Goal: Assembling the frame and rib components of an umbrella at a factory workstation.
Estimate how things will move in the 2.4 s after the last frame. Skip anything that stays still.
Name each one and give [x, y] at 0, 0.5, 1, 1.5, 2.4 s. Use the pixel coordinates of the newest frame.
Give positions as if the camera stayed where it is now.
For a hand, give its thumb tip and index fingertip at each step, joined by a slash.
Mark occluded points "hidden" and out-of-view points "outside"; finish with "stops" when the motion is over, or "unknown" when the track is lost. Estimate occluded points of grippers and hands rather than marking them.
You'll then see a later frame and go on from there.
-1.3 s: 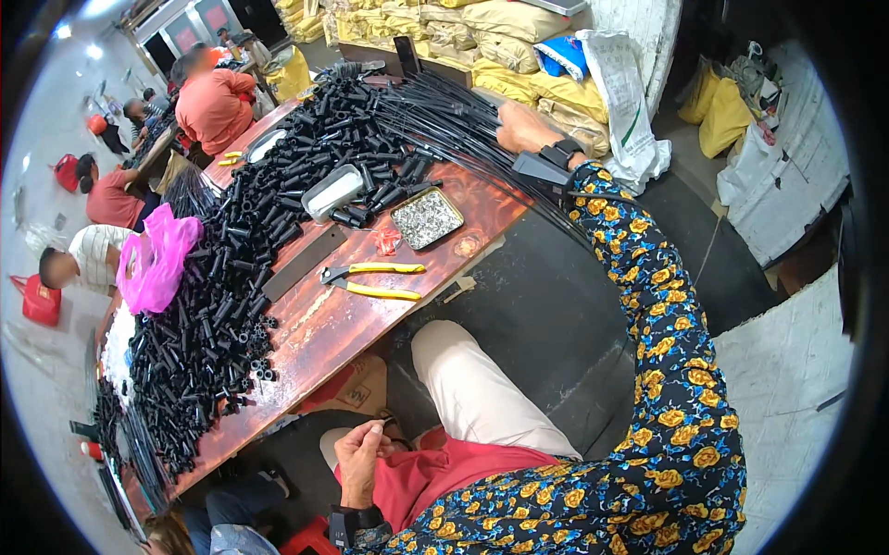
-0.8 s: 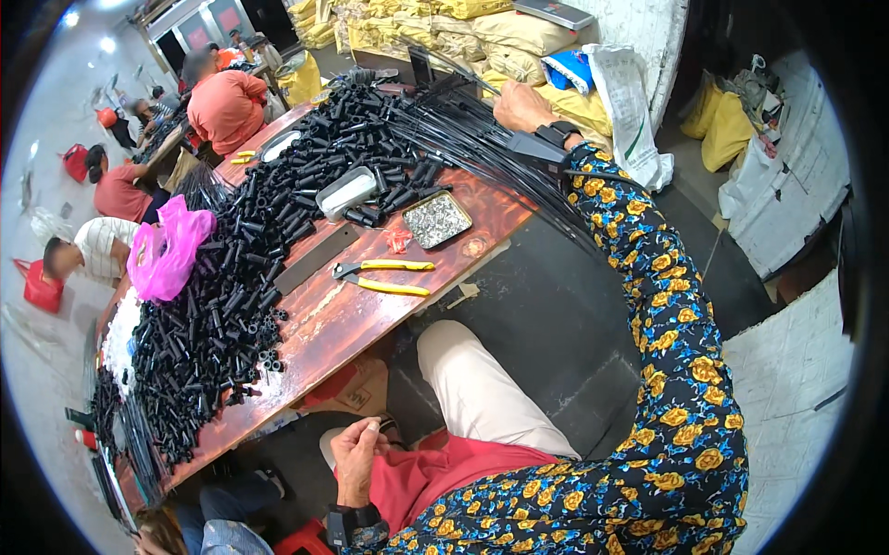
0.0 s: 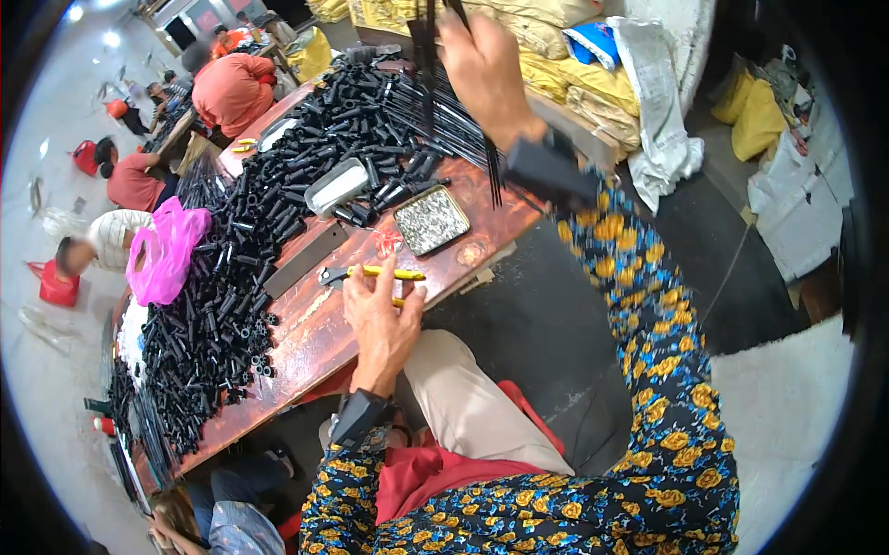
bundle of black umbrella ribs: [447, 49] [425, 106] [242, 279] [270, 388] [268, 345]
left hand: [419, 294]/[393, 259] [429, 308]/[408, 282] [370, 402]/[406, 406] [247, 378]/[246, 335] [250, 334]/[264, 277]
right hand: [443, 16]/[444, 32] [452, 117]/[465, 135] [379, 315]/[371, 304] [405, 448]/[392, 436] [335, 395]/[336, 399]

